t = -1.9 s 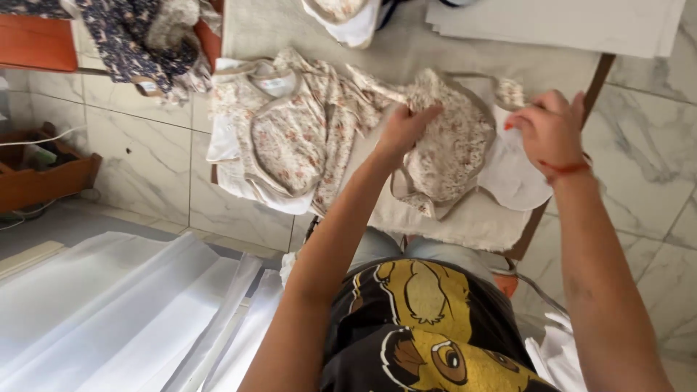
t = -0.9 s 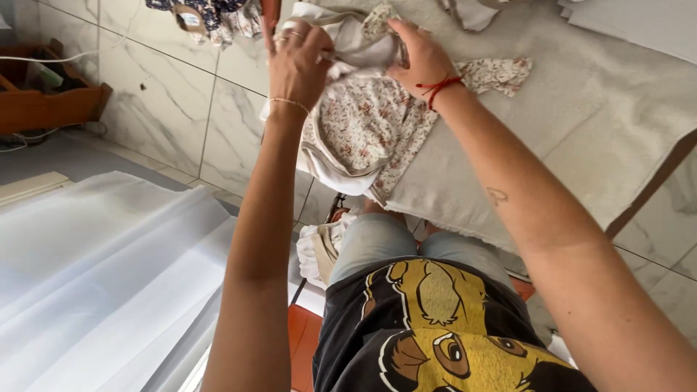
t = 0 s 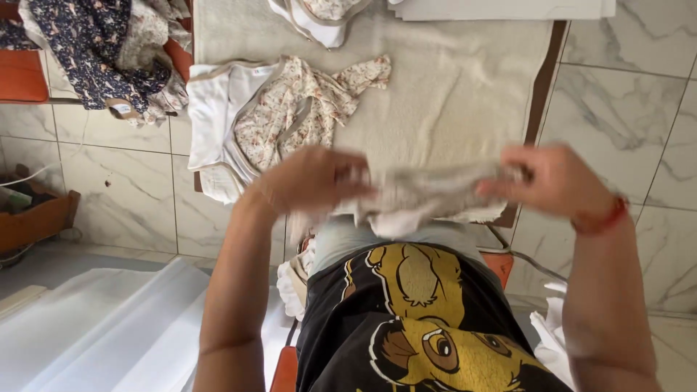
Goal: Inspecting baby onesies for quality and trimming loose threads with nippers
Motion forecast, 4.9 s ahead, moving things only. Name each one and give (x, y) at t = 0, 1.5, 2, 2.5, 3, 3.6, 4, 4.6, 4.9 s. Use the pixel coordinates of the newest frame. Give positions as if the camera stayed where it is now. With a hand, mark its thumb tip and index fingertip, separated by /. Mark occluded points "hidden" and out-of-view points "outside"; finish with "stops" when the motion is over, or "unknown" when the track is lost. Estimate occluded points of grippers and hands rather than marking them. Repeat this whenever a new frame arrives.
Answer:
floral baby onesie: (425, 196) (427, 115) (424, 118) (426, 115) (424, 123) (423, 123) (427, 121) stops
left hand: (373, 182)/(360, 187) (406, 180)/(411, 173) (395, 185)/(394, 186) (395, 164)/(386, 173) (393, 188)/(383, 180) (377, 148)/(376, 156) (404, 139)/(415, 125) (417, 147)/(432, 109) (413, 143)/(421, 101)
right hand: (489, 186)/(510, 189) (443, 149)/(457, 147) (435, 195)/(430, 176) (439, 165)/(438, 155) (431, 195)/(434, 192) (454, 174)/(447, 179) (435, 138)/(432, 133) (455, 112)/(457, 111) (471, 112)/(466, 103)

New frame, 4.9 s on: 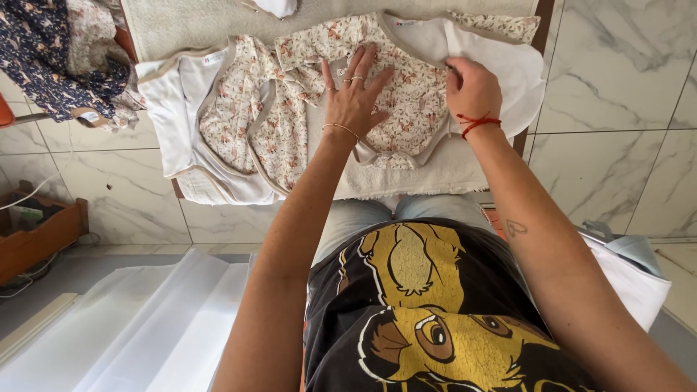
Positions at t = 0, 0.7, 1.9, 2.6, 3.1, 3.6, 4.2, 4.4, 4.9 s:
small orange thread nippers: (450, 71) (455, 71) hidden hidden hidden hidden hidden hidden (431, 159)
left hand: (391, 116)/(393, 67) (356, 31)/(339, 13) (339, 28)/outside (383, 161)/(387, 102) (383, 152)/(380, 155) (392, 179)/(386, 164) (385, 162)/(379, 162) stops
right hand: (453, 71)/(447, 60) (450, 69)/(444, 67) (460, 71)/(464, 60) (409, 169)/(421, 154) (407, 172)/(413, 168) (398, 170)/(400, 167) (403, 166)/(406, 161) (402, 166)/(406, 159) (422, 146)/(431, 131)

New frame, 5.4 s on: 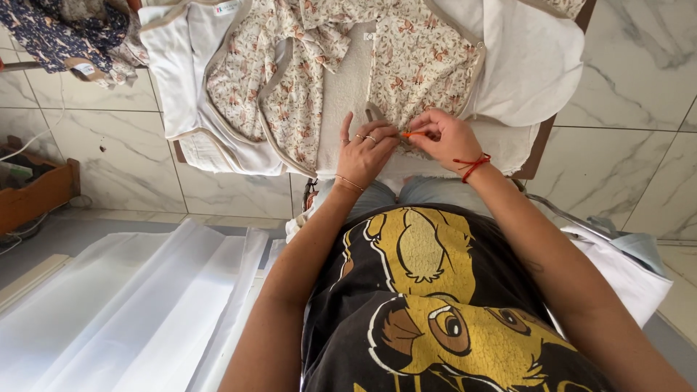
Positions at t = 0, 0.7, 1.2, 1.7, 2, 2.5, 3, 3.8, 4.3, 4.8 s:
small orange thread nippers: (412, 135) (416, 136) (431, 126) (437, 138) (433, 141) (434, 149) (436, 148) (539, 112) hidden hidden
left hand: (396, 140)/(396, 144) (394, 143)/(394, 146) (401, 143)/(394, 145) (404, 138)/(398, 138) (412, 143)/(410, 147) (411, 144)/(412, 148) (409, 142)/(413, 148) (410, 130)/(403, 116) (375, 73)/(366, 62) (392, 41)/(373, 46)
right hand: (410, 137)/(410, 124) (405, 138)/(406, 135) (433, 128)/(434, 123) (427, 140)/(427, 133) (424, 143)/(424, 138) (420, 149)/(425, 146) (421, 149)/(428, 148) (560, 95)/(553, 94) (538, 72)/(539, 77) (477, 59)/(480, 76)

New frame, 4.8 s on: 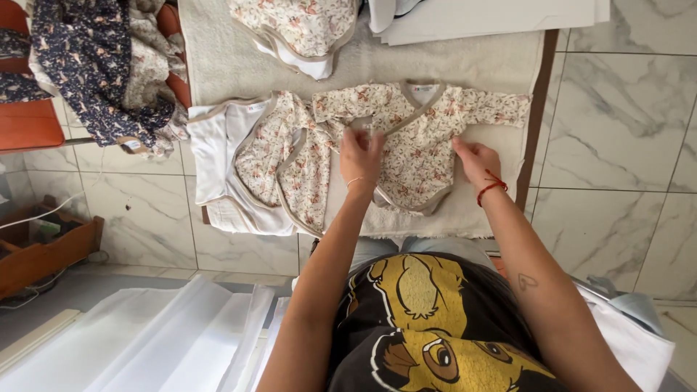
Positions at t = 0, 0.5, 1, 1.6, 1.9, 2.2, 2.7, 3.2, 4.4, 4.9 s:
floral baby onesie: (416, 147) (413, 152) (301, 24) stops
floral baby onesie: (274, 159) (274, 159) (274, 159) (261, 166) (249, 163) (344, 197) (433, 171) (442, 148) (441, 141) (441, 141)
small orange thread nippers: hidden hidden hidden hidden (316, 128) (481, 215) (572, 122) hidden hidden hidden
left hand: (383, 134)/(368, 137) (368, 106)/(354, 107) (166, 3)/(161, 18) (207, 125)/(202, 128) (191, 164)/(181, 168) (250, 214)/(242, 220) (346, 137)/(321, 130) (367, 140)/(355, 139) (360, 127)/(371, 116) (422, 184)/(406, 185)
right hand: (454, 143)/(459, 155) (442, 128)/(455, 137) outside (290, 121)/(295, 107) (296, 127)/(293, 119) (459, 212)/(458, 210) (551, 111)/(561, 114) (542, 144)/(547, 154) (493, 149)/(494, 155) (497, 160)/(497, 185)

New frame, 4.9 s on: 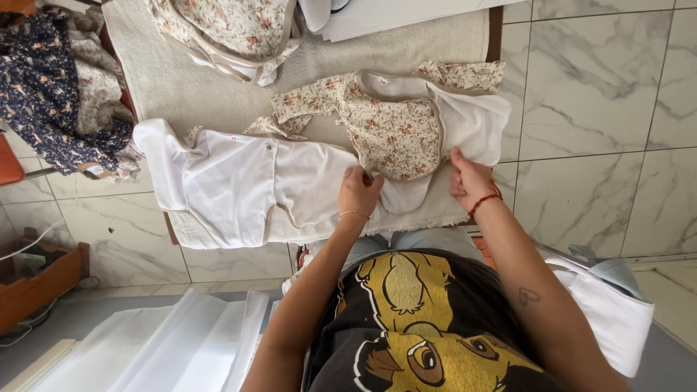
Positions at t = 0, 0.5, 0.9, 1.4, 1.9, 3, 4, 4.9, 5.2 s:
floral baby onesie: (397, 133) (399, 147) (397, 149) (398, 144) (394, 142) (395, 139) (395, 138) (398, 142) (398, 136)
small orange thread nippers: hidden hidden hidden hidden (443, 118) (450, 116) (443, 85) hidden hidden
left hand: (383, 179)/(368, 182) (379, 209)/(362, 210) (361, 99)/(350, 87) (367, 94)/(348, 94) (358, 90)/(344, 100) (357, 89)/(346, 97) (356, 89)/(350, 92) (392, 163)/(388, 117) (391, 209)/(398, 205)
right hand: (451, 148)/(455, 173) (443, 177)/(453, 192) (436, 153)/(442, 162) (425, 130)/(431, 129) (429, 120)/(432, 120) (438, 117)/(439, 120) (430, 93)/(433, 76) (424, 129)/(430, 108) (444, 185)/(440, 180)

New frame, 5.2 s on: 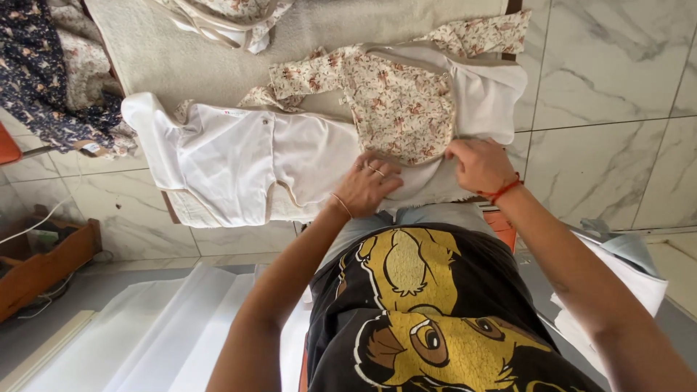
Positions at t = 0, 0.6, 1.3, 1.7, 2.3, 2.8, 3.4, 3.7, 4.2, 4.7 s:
left hand: (395, 187)/(402, 183) (396, 177)/(395, 170) (383, 178)/(378, 175) (358, 165)/(359, 164) (400, 129)/(401, 93) (402, 169)/(412, 128) (396, 182)/(396, 166) (397, 170)/(396, 169) (407, 191)/(406, 181) (399, 179)/(396, 175)
right hand: (453, 160)/(448, 155) (436, 166)/(433, 138) (448, 166)/(447, 165) (442, 150)/(435, 143) (401, 153)/(420, 140) (431, 183)/(432, 145) (424, 172)/(431, 164) (417, 168)/(421, 157) (417, 182)/(416, 173) (412, 174)/(416, 170)

